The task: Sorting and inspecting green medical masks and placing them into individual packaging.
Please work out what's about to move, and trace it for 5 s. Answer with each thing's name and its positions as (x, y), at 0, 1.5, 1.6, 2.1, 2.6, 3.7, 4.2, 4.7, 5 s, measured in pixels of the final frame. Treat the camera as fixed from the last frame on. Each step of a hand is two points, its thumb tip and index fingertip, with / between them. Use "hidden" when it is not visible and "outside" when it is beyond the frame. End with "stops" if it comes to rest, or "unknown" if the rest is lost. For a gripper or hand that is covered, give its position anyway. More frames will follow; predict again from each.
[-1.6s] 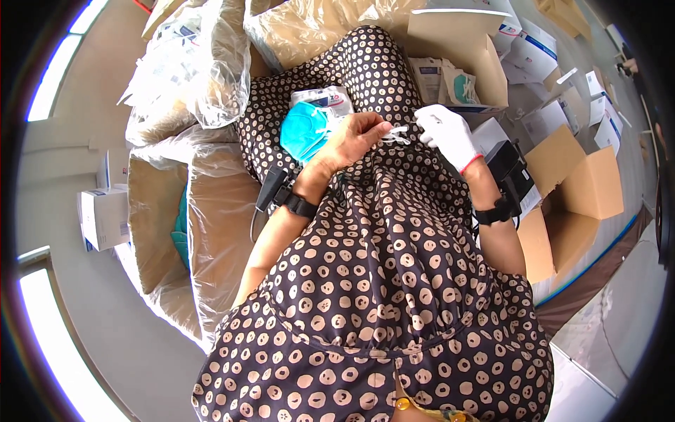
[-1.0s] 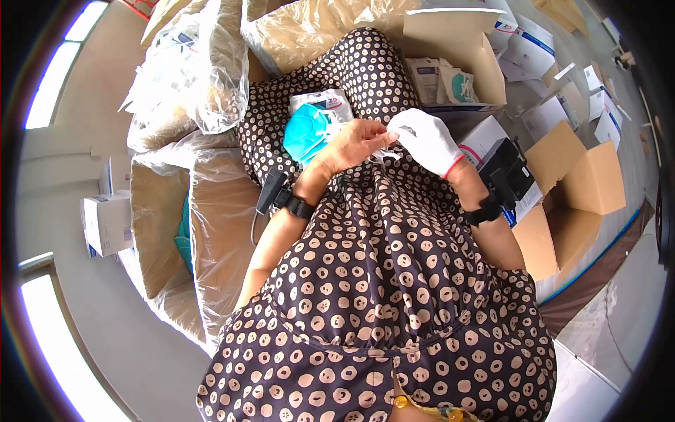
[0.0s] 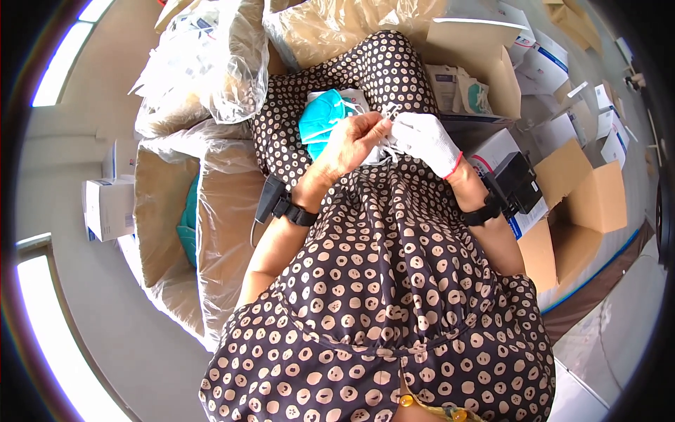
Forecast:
stack of teal masks: (323, 122) (323, 122) (323, 122) (323, 122) (318, 119) (380, 154) (397, 159) (422, 160) (392, 140)
bunch of white ear loops: (390, 118) (355, 115) (329, 112) (305, 90) (289, 104) hidden hidden hidden hidden
bunch of white ear loops: hidden hidden hidden hidden hidden (440, 158) (441, 164) (440, 137) (414, 107)
left hand: (388, 124)/(383, 136) (356, 116)/(355, 112) (330, 114)/(330, 109) (310, 94)/(306, 112) (292, 109)/(281, 130) (392, 134)/(396, 126) (417, 161)/(404, 132) (435, 167)/(415, 140) (403, 109)/(402, 102)
right hand: (394, 135)/(389, 132) (392, 150)/(387, 164) (407, 157)/(403, 173) (572, 194)/(562, 165) (337, 129)/(326, 104) (421, 127)/(412, 135) (431, 145)/(420, 141) (451, 122)/(437, 124) (427, 87)/(420, 100)

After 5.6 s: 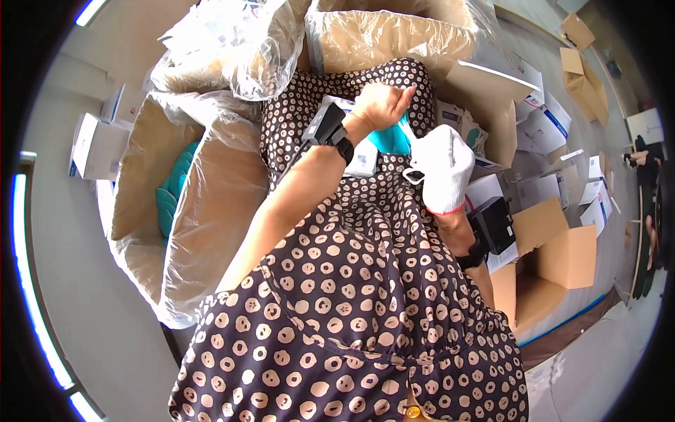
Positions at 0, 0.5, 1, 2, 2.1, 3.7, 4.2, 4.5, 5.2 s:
stack of teal masks: (388, 134) (411, 132) (415, 101) (422, 110) (422, 110) (428, 131) (396, 119) (411, 115) (430, 118)
bunch of white ear loops: (413, 160) (438, 159) (441, 146) (447, 125) (446, 124) hidden hidden hidden (404, 79)
left hand: (413, 94)/(398, 105) (441, 93)/(423, 106) (427, 60)/(417, 70) (441, 71)/(431, 81) (444, 71)/(433, 82) (424, 114)/(426, 110) (391, 101)/(388, 105) (393, 102)/(386, 103) (417, 74)/(407, 96)
right hand: (440, 131)/(425, 144) (479, 137)/(464, 151) (432, 73)/(427, 80) (475, 104)/(471, 113) (475, 101)/(471, 110) (440, 98)/(443, 98) (401, 70)/(406, 71) (407, 62)/(408, 65) (434, 55)/(438, 71)

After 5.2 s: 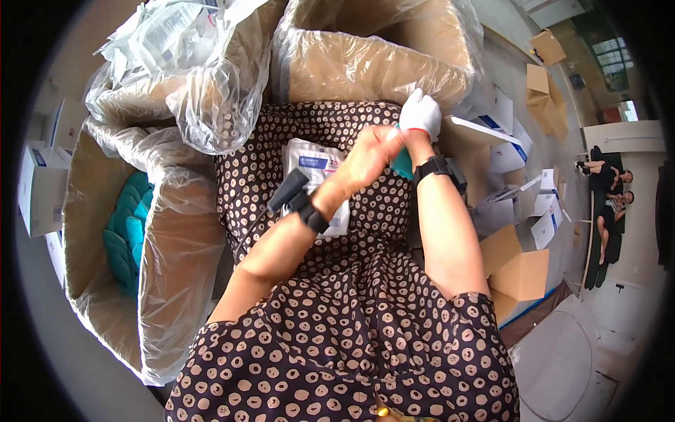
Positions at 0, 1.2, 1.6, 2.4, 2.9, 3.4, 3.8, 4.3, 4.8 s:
stack of teal masks: (403, 158) (393, 150) (389, 165) (383, 159) (378, 144) (375, 136) (386, 150) (382, 160) (370, 185)
bunch of white ear loops: (392, 134) (269, 202) outside hidden hidden hidden hidden hidden hidden
bunch of white ear loops: hidden hidden hidden (404, 132) (400, 129) (411, 172) (427, 214) (413, 154) (410, 175)
left hand: (408, 130)/(393, 155) (250, 189)/(276, 214) (320, 6)/(313, 17) (389, 126)/(378, 126) (386, 95)/(373, 106) (390, 91)/(382, 94) (400, 100)/(393, 101) (416, 121)/(396, 124) (368, 164)/(360, 134)
right hand: (417, 87)/(416, 103) (416, 86)/(410, 98) (416, 98)/(406, 112) (438, 107)/(424, 117) (434, 113)/(423, 117) (415, 179)/(408, 181) (438, 224)/(423, 234) (445, 137)/(432, 141) (431, 174)/(425, 169)

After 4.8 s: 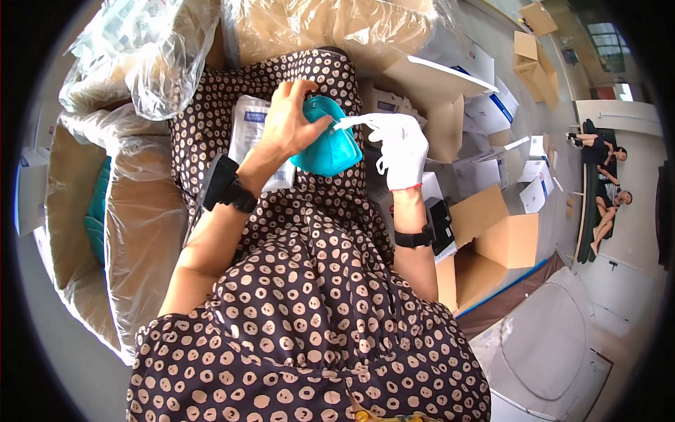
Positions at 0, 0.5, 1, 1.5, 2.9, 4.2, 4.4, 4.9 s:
stack of teal masks: (326, 138) (325, 169) (328, 161) (333, 104) (316, 84) hidden hidden hidden
bunch of white ear loops: (369, 127) (357, 160) (358, 161) (354, 87) (385, 166) hidden hidden hidden
stack of white mask pouches: (260, 142) (260, 142) (260, 142) (260, 142) (260, 142) (271, 144) (273, 145) (269, 160)
left hand: (324, 117)/(315, 88) (321, 174)/(308, 135) (326, 112)/(314, 129) (351, 52)/(330, 66) (291, 36)/(308, 52) (274, 132)/(242, 115) (276, 133)/(250, 129) (245, 158)/(248, 132)
right hand: (393, 124)/(387, 120) (354, 191)/(361, 156) (368, 181)/(367, 174) (382, 69)/(368, 73) (401, 106)/(382, 106) (414, 25)/(382, 10) (406, 41)/(378, 32) (346, 67)/(345, 55)

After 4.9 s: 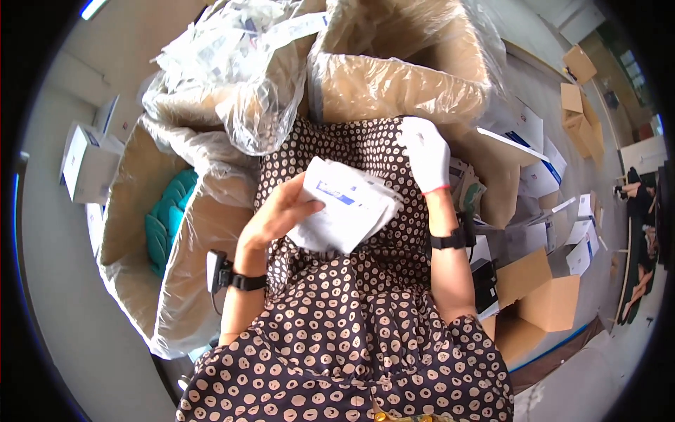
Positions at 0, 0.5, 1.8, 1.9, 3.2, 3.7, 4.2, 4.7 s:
stack of white mask pouches: (342, 208) (348, 212) hidden hidden (343, 217) (337, 230) (377, 233) (369, 240)
white mask pouch: hidden hidden hidden hidden (305, 179) (310, 181) (336, 180) (328, 201)
left hand: (320, 203)/(324, 181) (349, 180)/(352, 159) (330, 115)/(324, 119) (332, 116)/(325, 119) (309, 128)/(320, 121) (301, 128)/(299, 129) (290, 127)/(293, 125) (320, 179)/(316, 176)
right hand: (410, 132)/(408, 121) (444, 98)/(442, 94) (337, 215)/(334, 211) (337, 216)/(335, 213) (332, 215)/(345, 202) (330, 223)/(347, 214) (352, 218)/(363, 210) (349, 219)/(361, 201)

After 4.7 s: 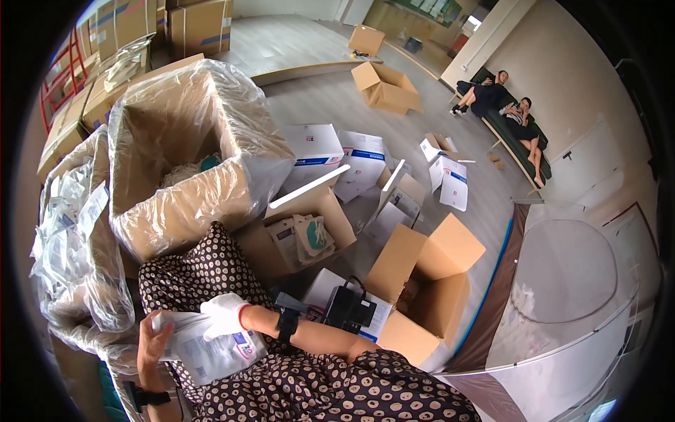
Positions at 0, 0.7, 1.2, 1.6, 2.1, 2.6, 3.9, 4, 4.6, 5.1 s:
stack of white mask pouches: (219, 350) (202, 360) (202, 360) (202, 360) (202, 360) (202, 360) (202, 360) (202, 360) (199, 358) (200, 352)
white mask pouch: (188, 333) (152, 311) (191, 321) (191, 330) (200, 335) (207, 338) (234, 359) (227, 361) (216, 291) (205, 284)
teal mask with white loops: hidden hidden hidden hidden (197, 344) (196, 346) (170, 310) stops
left hand: (170, 322)/(169, 320) (126, 311)/(124, 303) (156, 306)/(151, 297) (184, 296)/(183, 296) (168, 360)/(167, 359) (184, 338)/(180, 332) (209, 317)/(203, 312) (210, 319)/(204, 314) (205, 326)/(201, 320) (218, 323)/(217, 327)
right hand: (209, 337)/(209, 317) (198, 301)/(187, 291) (199, 274)/(199, 276) (190, 279)/(197, 281) (213, 233)/(216, 243) (211, 248)/(210, 257) (234, 362)/(223, 352) (231, 363)/(223, 351) (231, 281)/(232, 271) (222, 278)/(230, 287)

